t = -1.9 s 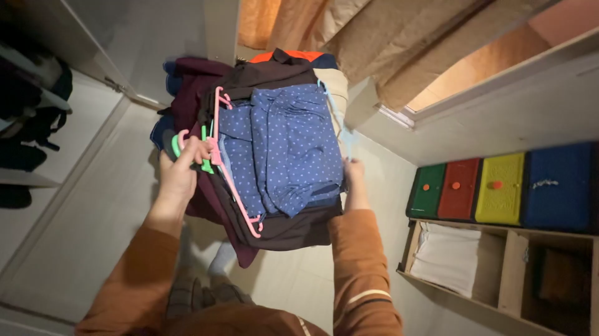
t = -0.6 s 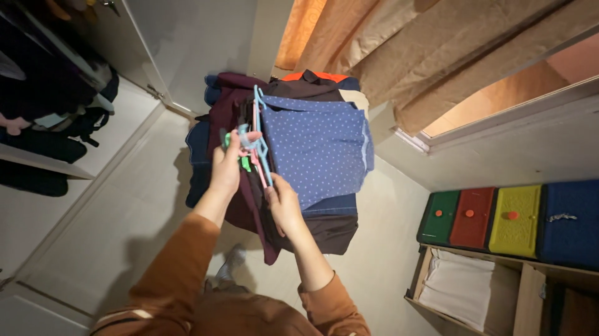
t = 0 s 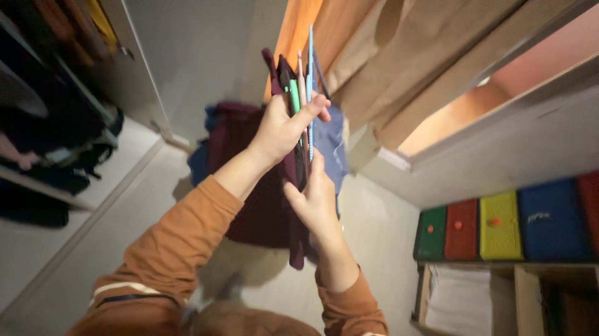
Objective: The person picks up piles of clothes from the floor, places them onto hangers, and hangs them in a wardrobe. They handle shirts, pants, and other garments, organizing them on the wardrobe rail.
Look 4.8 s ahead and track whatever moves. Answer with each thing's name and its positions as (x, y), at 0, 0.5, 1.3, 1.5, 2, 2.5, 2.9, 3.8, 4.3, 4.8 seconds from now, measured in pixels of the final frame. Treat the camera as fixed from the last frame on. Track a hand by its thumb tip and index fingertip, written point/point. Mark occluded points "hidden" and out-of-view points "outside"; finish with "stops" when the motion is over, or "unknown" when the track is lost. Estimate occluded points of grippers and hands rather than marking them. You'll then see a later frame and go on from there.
blue polka-dot garment on light blue hanger: (325, 145) (234, 95) outside outside hidden hidden hidden hidden hidden hidden
maroon garment on black hanger: (257, 191) (162, 178) outside outside hidden hidden hidden hidden hidden hidden
dark trousers on green hanger: (297, 140) (160, 105) outside outside hidden hidden hidden hidden hidden hidden
dark blue jeans on pink hanger: (305, 140) (173, 108) outside outside hidden hidden hidden hidden hidden hidden
left hand: (321, 100)/(321, 110) outside outside unknown
right hand: (286, 183)/(308, 145) (193, 109)/(208, 57) outside outside unknown

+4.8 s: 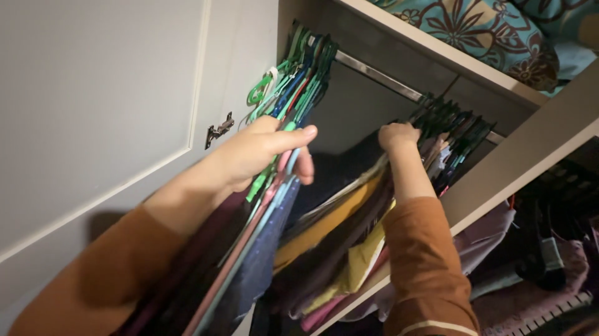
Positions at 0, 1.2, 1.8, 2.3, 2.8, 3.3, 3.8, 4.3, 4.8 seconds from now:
blue polka-dot garment on light blue hanger: (253, 261) (276, 270) (319, 240) (307, 185) (305, 181) (263, 174) (294, 173) (291, 173) (287, 175)
maroon garment on black hanger: (192, 257) (208, 257) (260, 179) (284, 121) (297, 106) (255, 75) stops
dark trousers on green hanger: (213, 257) (226, 261) (265, 206) (266, 145) (263, 135) (216, 127) (206, 94) (272, 104) (283, 110)
dark blue jeans on pink hanger: (225, 266) (266, 273) (310, 242) (300, 183) (297, 178) (251, 181) (278, 181) (276, 174) (274, 177)
bunch of hanging yellow, purple and pink clothes: (370, 229) (366, 174) stops
left hand: (311, 133)/(306, 167) (313, 149)/(306, 172) (336, 83)/(322, 86) (332, 51)/(331, 48) (322, 39)/(322, 32) (290, 87)/(280, 76) (265, 44)/(260, 50) (335, 26)/(332, 19) (319, 53)/(316, 54)
right hand: (387, 132)/(386, 133) (272, 216)/(276, 201) (310, 198)/(313, 182) (303, 143)/(312, 128) (303, 139)/(307, 132) (266, 129)/(270, 120) (295, 140)/(294, 139) (288, 154)/(286, 153) (281, 157)/(277, 155)

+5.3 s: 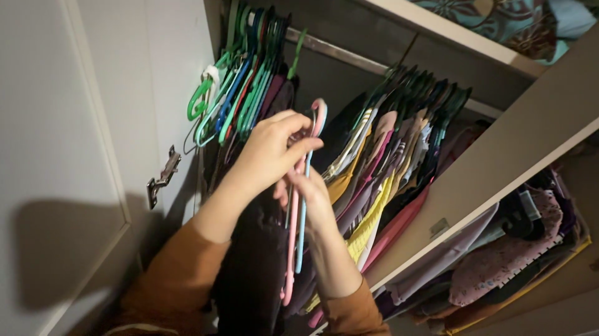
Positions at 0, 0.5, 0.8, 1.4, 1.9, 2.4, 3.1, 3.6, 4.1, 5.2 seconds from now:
blue polka-dot garment on light blue hanger: (301, 229) (320, 219) (349, 206) (340, 195) (323, 230) (310, 243) (315, 215) (299, 253) (290, 168) (306, 111)
dark trousers on mint wire hanger: (257, 252) (262, 233) (256, 186) (289, 164) (308, 113) stops
dark blue jeans on pink hanger: (290, 243) (302, 229) (307, 190) (333, 169) (321, 212) (296, 237) (324, 137) (355, 109) stops
bunch of hanging yellow, purple and pink clothes: (379, 187) (379, 187) (379, 187) (379, 187) (379, 187) (379, 187) (379, 187) (379, 187) (379, 187) (349, 160)
left hand: (316, 137)/(309, 131) (309, 129)/(313, 125) (298, 64)/(304, 66) (337, 32)/(337, 30) (343, 144)/(335, 136) (317, 130)/(315, 127) (342, 40)/(345, 22) (328, 132)/(325, 125) (269, 127)/(266, 122) (314, 147)/(316, 122)
right hand: (292, 170)/(284, 172) (319, 170)/(310, 160) (360, 166)/(354, 149) (342, 156)/(332, 149) (321, 175)/(312, 177) (330, 203)/(315, 204) (324, 229)/(312, 227) (335, 208)/(319, 211) (327, 85)/(315, 99) (403, 98)/(423, 95)

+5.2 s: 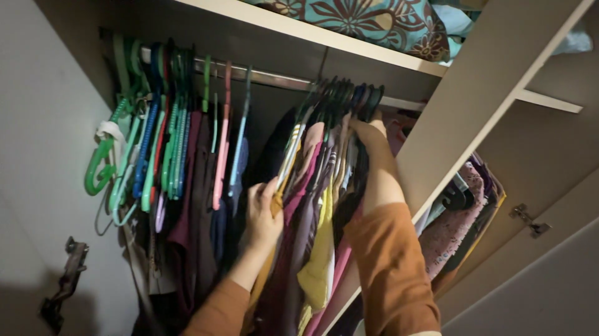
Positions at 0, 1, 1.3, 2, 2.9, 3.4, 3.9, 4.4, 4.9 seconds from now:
bunch of hanging yellow, purple and pink clothes: (318, 205) (332, 215) (336, 214) (340, 237) (293, 287) stops
left hand: (276, 201)/(272, 177) (326, 164)/(306, 127) (324, 158)/(323, 129) (350, 214)/(345, 180) outside outside outside outside outside
right hand: (348, 119)/(365, 111) (351, 122)/(350, 123) (362, 124)/(369, 108) (367, 187)/(370, 165) outside outside outside outside outside

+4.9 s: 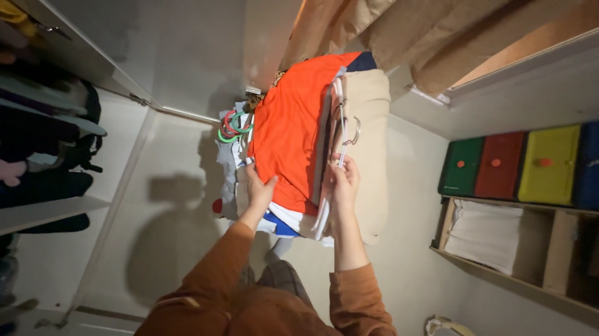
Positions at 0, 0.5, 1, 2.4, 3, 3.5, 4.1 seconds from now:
bunch of beige, orange, white and blue shirts on hangers: (314, 145) (323, 155) (332, 167) (332, 290) outside hidden hidden
left hand: (276, 176)/(255, 161) (275, 180)/(254, 166) (304, 210)/(291, 185) outside/(418, 335) unknown
right hand: (332, 166)/(333, 157) (292, 172)/(294, 157) (291, 181)/(319, 161) (382, 326)/(393, 272) unknown

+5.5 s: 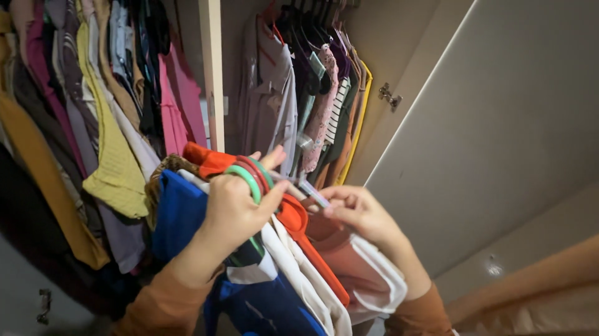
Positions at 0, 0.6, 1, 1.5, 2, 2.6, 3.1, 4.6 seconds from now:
bunch of beige, orange, white and blue shirts on hangers: (271, 252) (296, 188) (296, 178) (295, 165) (317, 124) (316, 130) (309, 161) (388, 164)
bunch of hanging lilac, floral, striped and mustard tops: (309, 107) (309, 107) (309, 107) (309, 107) (299, 110) (256, 106) (303, 56) (303, 56)
left hand: (285, 181)/(278, 155) (314, 129)/(307, 121) (312, 121)/(306, 117) (318, 103)/(311, 96) (311, 92)/(299, 82) (318, 96)/(308, 94) (328, 99)/(314, 95) (437, 107)/(433, 104)
right hand: (326, 212)/(313, 202) (327, 171)/(310, 163) (326, 162)/(310, 156) (330, 145)/(315, 138) (329, 28)/(334, 37) (243, 23)/(237, 30) (326, 104)/(309, 96) (422, 150)/(412, 141)

